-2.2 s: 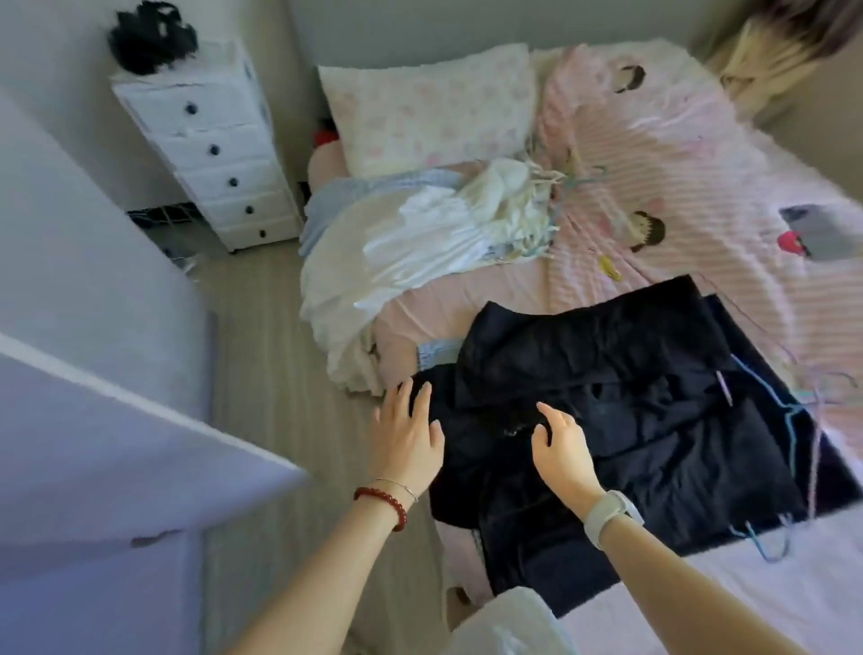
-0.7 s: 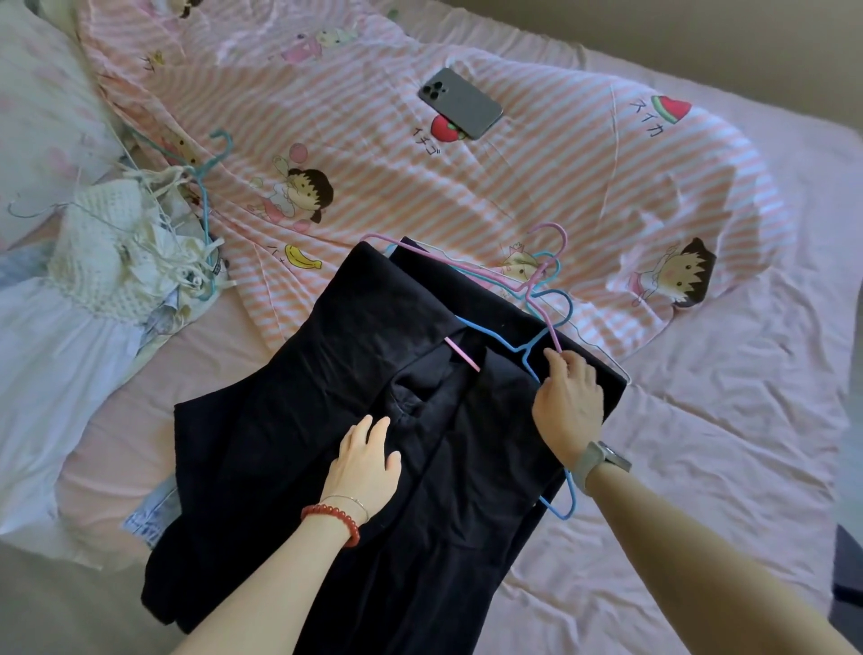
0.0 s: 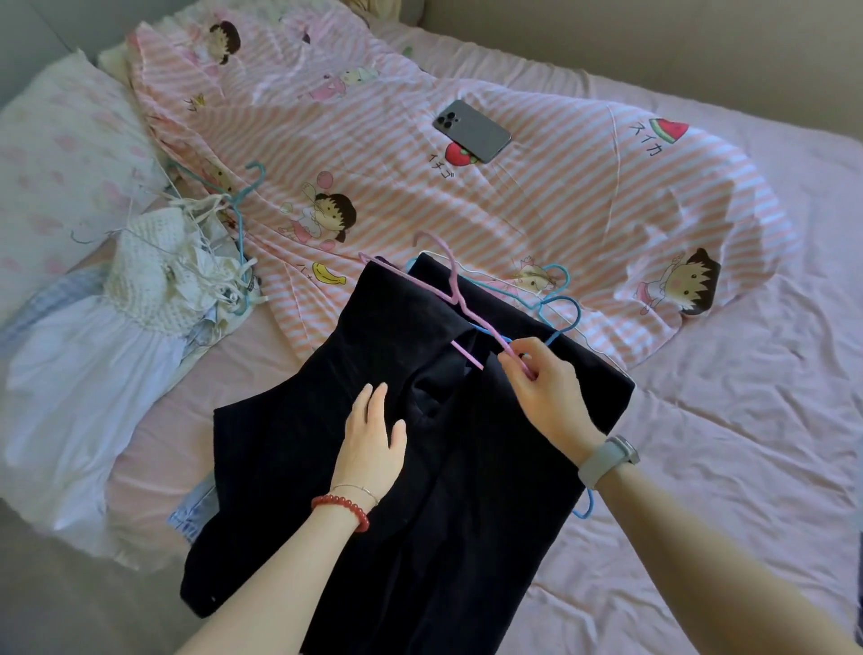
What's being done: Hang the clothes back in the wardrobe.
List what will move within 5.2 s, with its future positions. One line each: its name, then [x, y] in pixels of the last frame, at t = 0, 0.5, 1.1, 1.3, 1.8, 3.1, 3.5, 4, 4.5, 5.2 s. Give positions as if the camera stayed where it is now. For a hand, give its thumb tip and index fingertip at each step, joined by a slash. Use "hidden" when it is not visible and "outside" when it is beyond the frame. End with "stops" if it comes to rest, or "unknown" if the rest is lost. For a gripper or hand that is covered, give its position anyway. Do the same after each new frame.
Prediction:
black garment on pink hanger: [405, 439] [292, 597] outside outside hidden hidden hidden hidden hidden hidden
left hand: [400, 413]/[382, 375] [45, 515]/[126, 478] unknown
right hand: [502, 354]/[503, 356] [206, 514]/[257, 485] unknown

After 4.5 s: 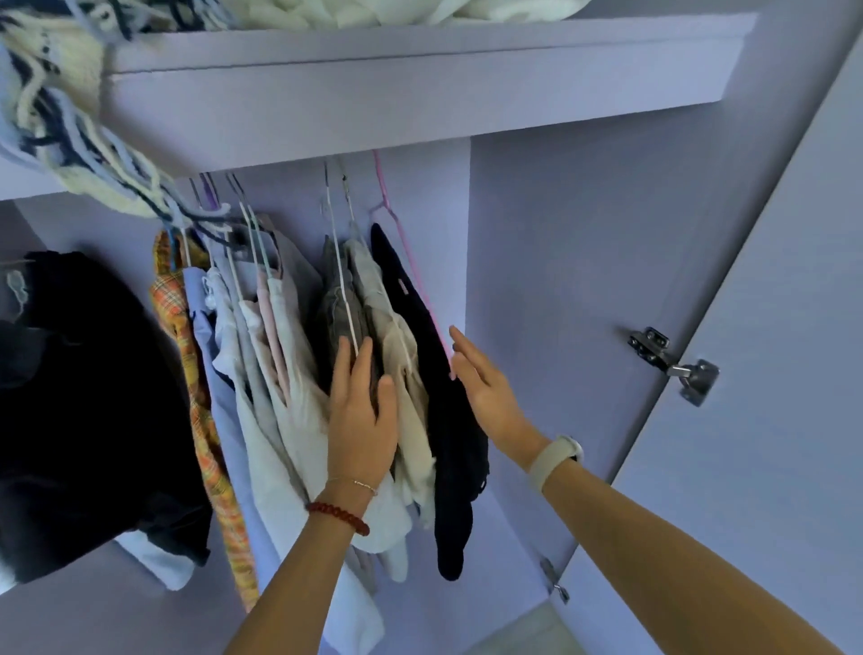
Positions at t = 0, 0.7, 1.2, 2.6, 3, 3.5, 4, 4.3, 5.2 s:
black shorts on blue hanger: hidden hidden hidden hidden outside outside [634, 619] [576, 458] [448, 378]
left hand: [385, 371]/[368, 332] outside unknown

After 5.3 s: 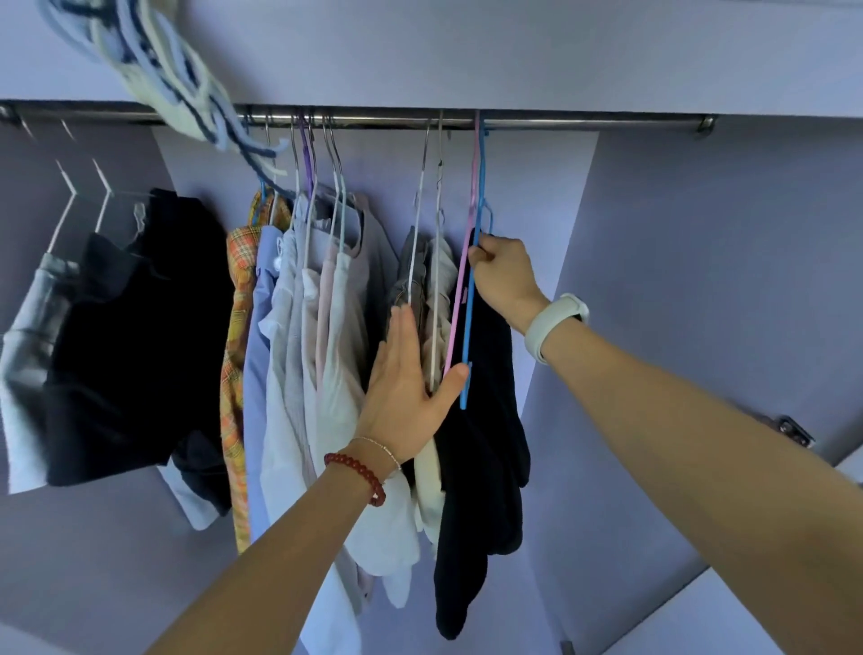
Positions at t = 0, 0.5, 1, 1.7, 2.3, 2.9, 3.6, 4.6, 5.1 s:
black shorts on blue hanger: [496, 405] [512, 435] stops
left hand: [464, 362]/[402, 297] [469, 400]/[439, 338] outside unknown
right hand: [478, 250]/[464, 264] [535, 340]/[534, 307] outside unknown

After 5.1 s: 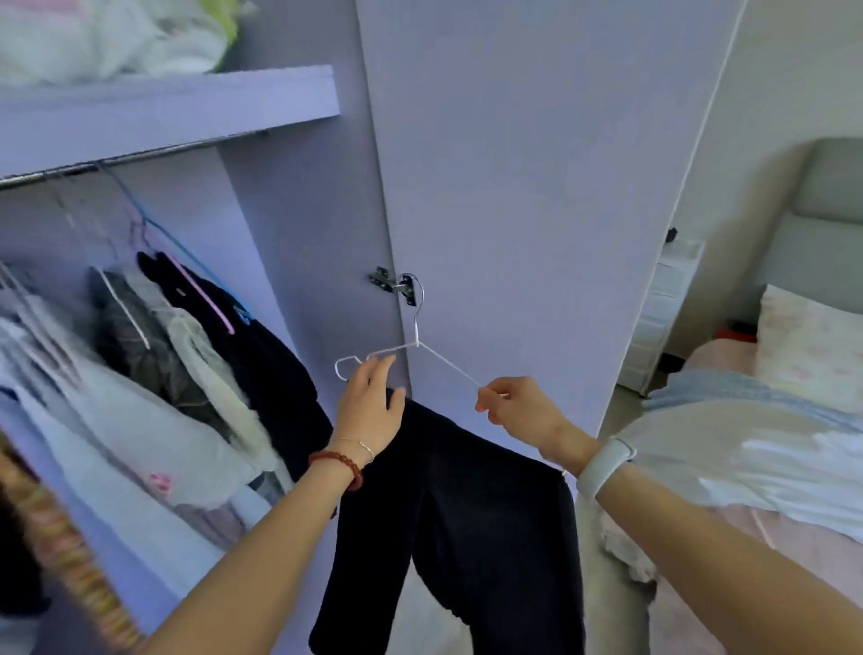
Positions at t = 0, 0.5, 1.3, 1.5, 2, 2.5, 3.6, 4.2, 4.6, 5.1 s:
black trousers on white wire hanger: [472, 520] [369, 376] [266, 330] [254, 335] [272, 336] stops
light blue jeans on teal hanger: [827, 644] [827, 644] [827, 644] [827, 644] [827, 644] [827, 644] [827, 644] outside outside outside
left hand: [399, 384]/[392, 351] [249, 295]/[235, 266] [221, 306]/[200, 287] [207, 305]/[170, 281] [207, 314]/[183, 295] [395, 470]/[383, 439] outside outside outside outside
right hand: [480, 390]/[477, 414] [337, 276]/[336, 291] [215, 239]/[206, 249] [200, 251]/[185, 256] [218, 272]/[209, 262] [450, 447]/[454, 440] outside unknown

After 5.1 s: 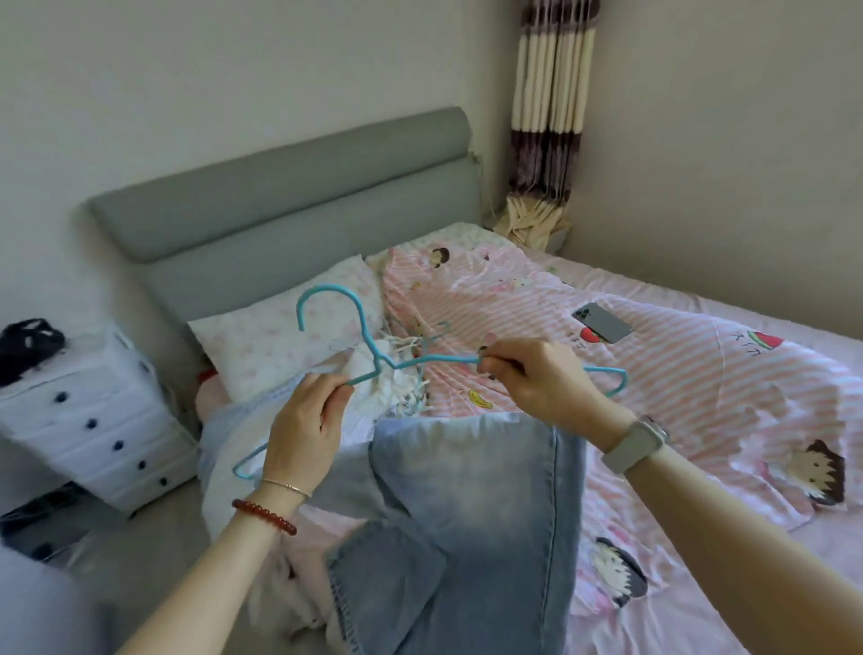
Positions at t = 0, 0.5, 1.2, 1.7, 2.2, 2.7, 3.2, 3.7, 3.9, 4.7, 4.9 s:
light blue jeans on teal hanger: [458, 520] outside hidden hidden hidden hidden hidden hidden hidden hidden hidden
left hand: [348, 384]/[354, 384] outside unknown
right hand: [480, 355]/[478, 364] outside unknown

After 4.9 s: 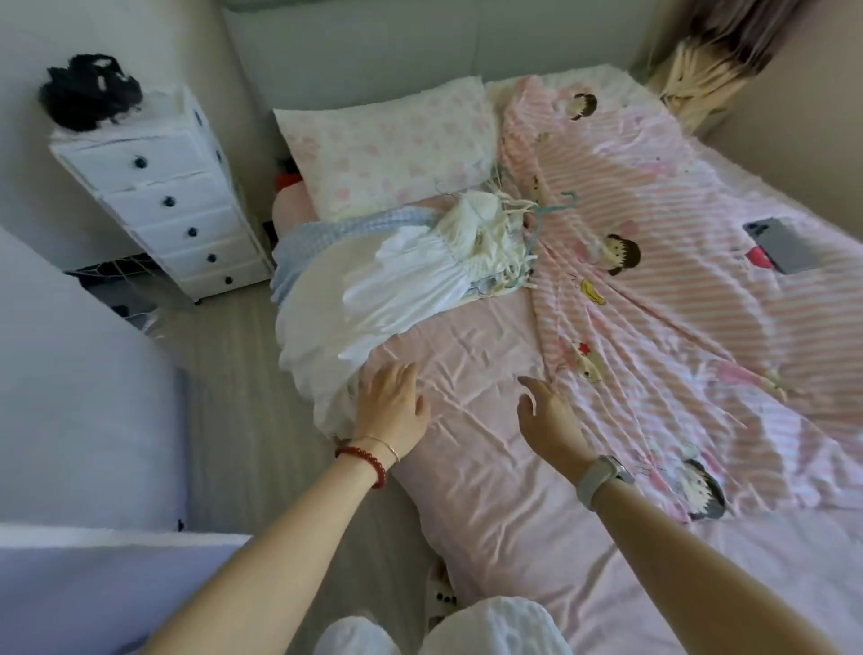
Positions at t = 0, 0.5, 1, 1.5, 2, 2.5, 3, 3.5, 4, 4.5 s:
white dress on wire hanger: [398, 277] [398, 277] [398, 277] [424, 279] [419, 281] [394, 290] [402, 467] outside outside outside
left hand: [423, 391]/[414, 359] [452, 271]/[450, 254] [451, 264]/[436, 252] [444, 277]/[434, 264] [430, 247]/[428, 248] [360, 239]/[352, 225] [365, 432]/[350, 416] outside outside unknown
right hand: [524, 397]/[518, 376] [536, 283]/[533, 275] [500, 237]/[499, 236] [511, 224]/[511, 221] [537, 205]/[533, 216] [504, 197]/[508, 216] [457, 354]/[454, 358] [348, 566]/[352, 582] outside unknown

